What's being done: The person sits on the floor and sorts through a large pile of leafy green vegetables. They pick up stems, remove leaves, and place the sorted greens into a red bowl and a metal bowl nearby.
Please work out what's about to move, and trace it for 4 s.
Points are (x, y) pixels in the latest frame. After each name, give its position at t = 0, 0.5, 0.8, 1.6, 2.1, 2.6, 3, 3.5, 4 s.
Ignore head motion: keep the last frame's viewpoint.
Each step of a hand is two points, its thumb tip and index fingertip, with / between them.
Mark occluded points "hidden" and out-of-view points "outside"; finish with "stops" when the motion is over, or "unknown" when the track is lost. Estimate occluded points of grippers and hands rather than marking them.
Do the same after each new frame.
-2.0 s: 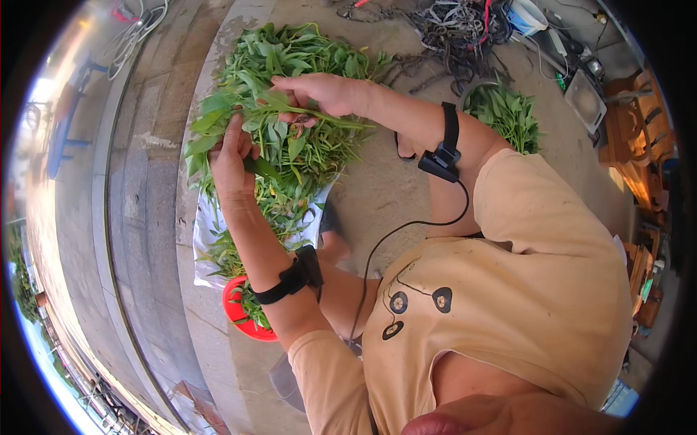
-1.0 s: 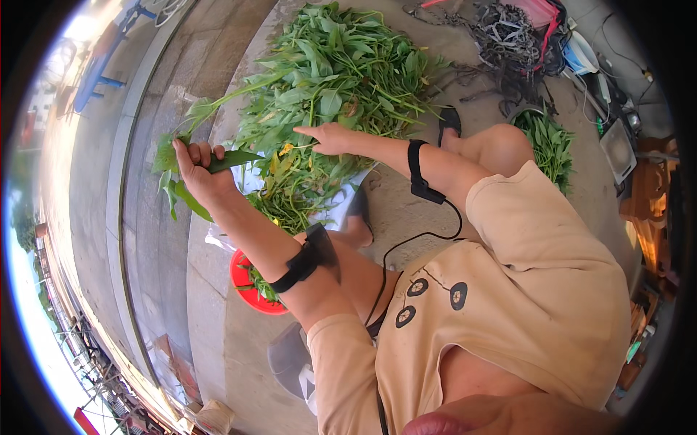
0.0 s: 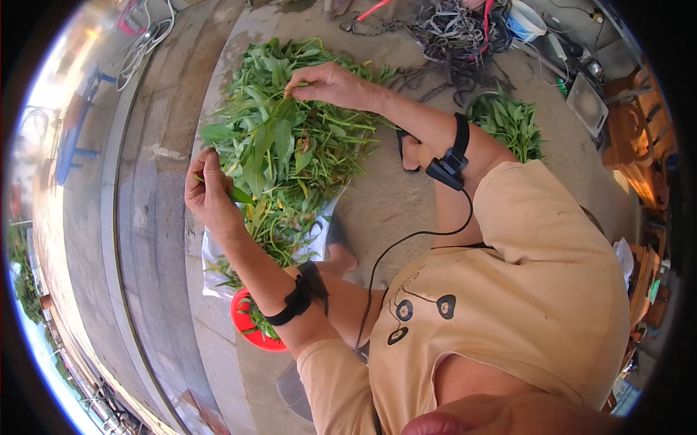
leafy green stem: (272, 114) (270, 114) (264, 119) (315, 77) (317, 53) outside (512, 124) hidden hidden
handful of plucked green leaves: (236, 194) (241, 171) (236, 161) (263, 189) (215, 202) (190, 209) (199, 202) (218, 186) (237, 193)
left hand: (210, 156)/(211, 151) (258, 150)/(251, 139) (241, 142)/(237, 140) (259, 146)/(261, 141) (303, 114)/(302, 115) (193, 205)/(196, 206) (190, 227)/(192, 228) (181, 167)/(184, 160) (195, 170)/(198, 165)
right hand: (293, 96)/(285, 96) (293, 104)/(284, 99) (287, 114)/(283, 108) (313, 63)/(302, 68) (319, 57)/(307, 57) outside (515, 130)/(523, 134) (411, 13)/(415, 19) (343, 120)/(342, 120)

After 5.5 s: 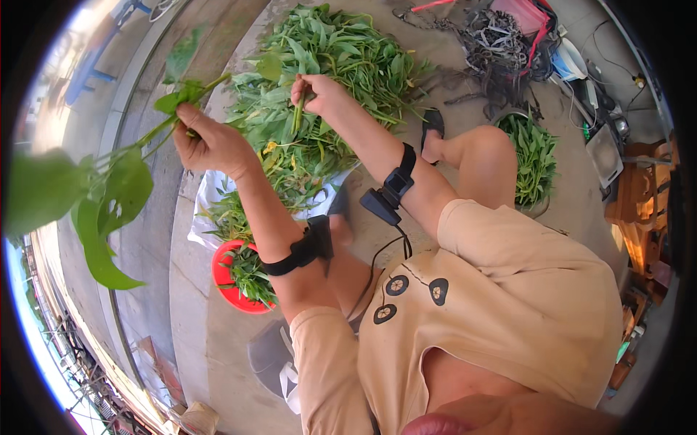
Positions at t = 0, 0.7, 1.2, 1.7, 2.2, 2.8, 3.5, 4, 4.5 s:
leafy green stem with long leaves: (147, 136) (237, 52) (303, 43) (325, 50) (326, 41) (333, 35) (318, 47) (512, 19) (532, 155)
handful of plucked green leaves: (194, 132) hidden hidden hidden hidden hidden hidden (185, 122) (170, 229)
left hand: (189, 99)/(205, 102) (295, 62)/(299, 76) (380, 85)/(371, 89) (328, 66)/(327, 57) (332, 61)/(328, 55) (338, 63)/(337, 50) (322, 64)/(314, 59) (171, 118)/(179, 115) (174, 244)/(175, 241)
right hand: (294, 76)/(287, 79) (314, 23)/(306, 19) (339, 56)/(338, 47) (357, 58)/(360, 51) (356, 63)/(358, 55) (357, 66)/(356, 61) (343, 66)/(349, 61) (523, 39)/(521, 37) (534, 172)/(538, 169)

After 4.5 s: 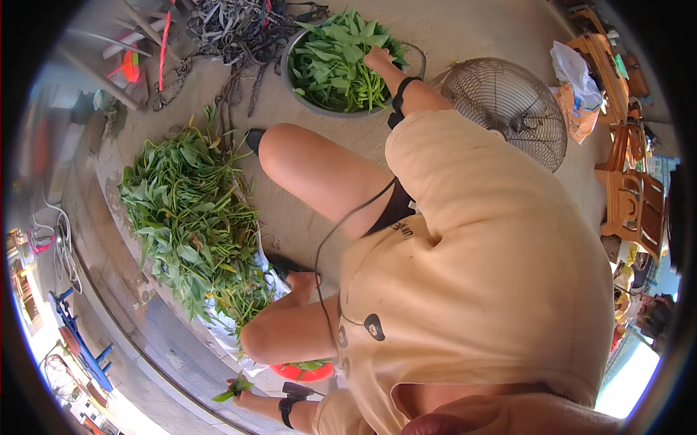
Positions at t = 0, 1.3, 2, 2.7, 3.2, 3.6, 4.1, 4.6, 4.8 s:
thick green stem with broad leaves: hidden hidden (154, 251) (116, 243) (111, 254) (129, 243) (129, 245) (129, 201) (109, 222)
left hand: (246, 392)/(244, 390) (272, 380)/(277, 376) (202, 340)/(202, 336) (150, 278)/(147, 285) (156, 245)/(159, 237) (161, 267)/(169, 271) (158, 257)/(163, 265) (155, 333)/(154, 333) (201, 341)/(196, 351)
right hand: (370, 55)/(371, 45) (188, 204)/(186, 201) (158, 241)/(156, 234) (109, 235)/(110, 231) (100, 246)/(98, 243) (123, 235)/(134, 215) (141, 214)/(145, 224) (146, 171)/(150, 181) (121, 192)/(132, 204)

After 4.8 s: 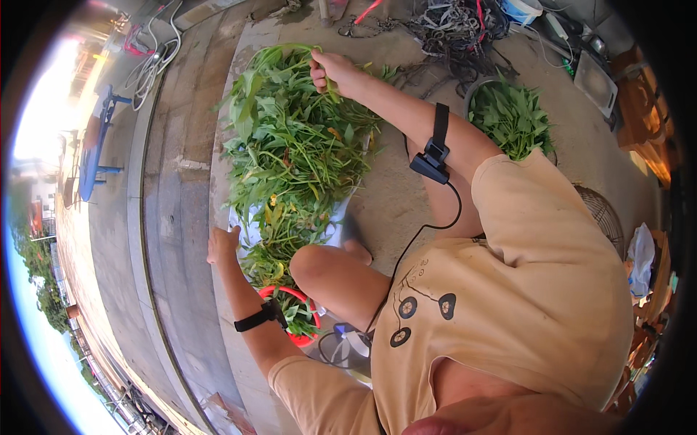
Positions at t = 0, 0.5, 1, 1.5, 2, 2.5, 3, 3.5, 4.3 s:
thick green stem with broad leaves: (278, 60) (248, 103) (256, 103) (273, 69) (272, 73) (268, 80) (279, 80) (278, 95) (276, 91)
left hand: (237, 225)/(220, 230) (234, 102)/(242, 97) (316, 106)/(303, 104) (341, 126)/(331, 125) (238, 109)/(231, 102) (269, 95)/(274, 90) (276, 108)/(283, 106) (266, 112)/(260, 99) (277, 115)/(273, 108)
right hand: (312, 52)/(312, 68) (285, 107)/(281, 112) (282, 98)/(280, 82) (295, 66)/(290, 70) (292, 66)/(287, 74) (292, 80)/(290, 81) (295, 82)/(299, 75) (301, 94)/(295, 84) (298, 98)/(292, 90)

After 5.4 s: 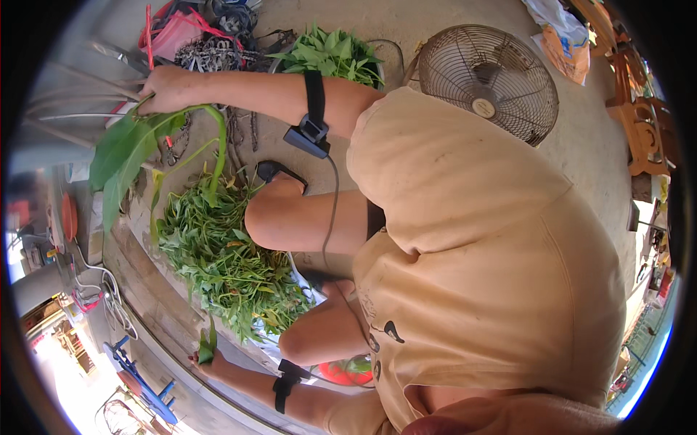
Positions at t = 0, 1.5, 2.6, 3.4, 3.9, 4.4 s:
long green stem with holed leaves: hidden hidden (169, 290) (169, 320) (175, 325) (188, 327)
handful of plucked green leaves: (207, 346) (231, 360) (249, 307) (222, 323) hidden hidden
left hand: (191, 354)/(188, 349) (205, 383)/(201, 380) (212, 307)/(213, 304) (188, 328)/(187, 325) (186, 322)/(180, 322) (191, 334)/(184, 322)
right hand: (144, 118)/(146, 108) (207, 232)/(207, 227) (165, 273)/(164, 267) (175, 302)/(182, 302) (177, 306)/(182, 305) (181, 312)/(184, 307)

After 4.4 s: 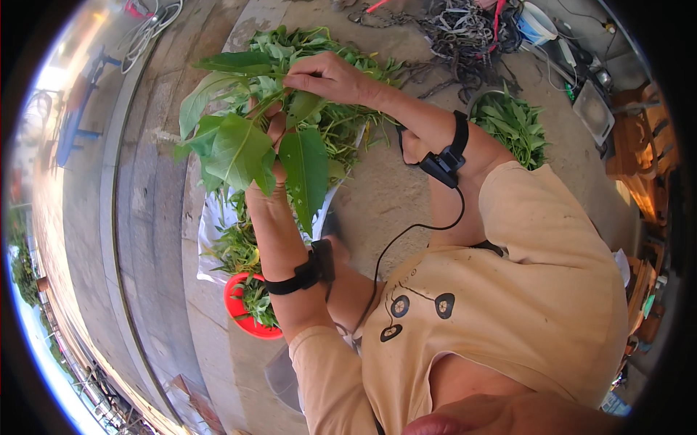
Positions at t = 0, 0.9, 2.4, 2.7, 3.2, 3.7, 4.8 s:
long green stem with holed leaves: (259, 103) (265, 96) (262, 102) (247, 118) (233, 130) (282, 32) (310, 28)
handful of plucked green leaves: hidden hidden (280, 151) (269, 155) (258, 171) (191, 218) (251, 171)
left hand: (251, 112)/(263, 95) (275, 108)/(287, 107) (263, 114)/(264, 115) (226, 126)/(235, 123) (221, 134)/(228, 135) (167, 179)/(175, 180) (291, 122)/(280, 127)
right hand: (288, 85)/(286, 87) (294, 82)/(295, 75) (284, 101)/(289, 95) (260, 118)/(272, 110) (251, 129)/(256, 122) (289, 38)/(287, 45) (314, 23)/(305, 31)

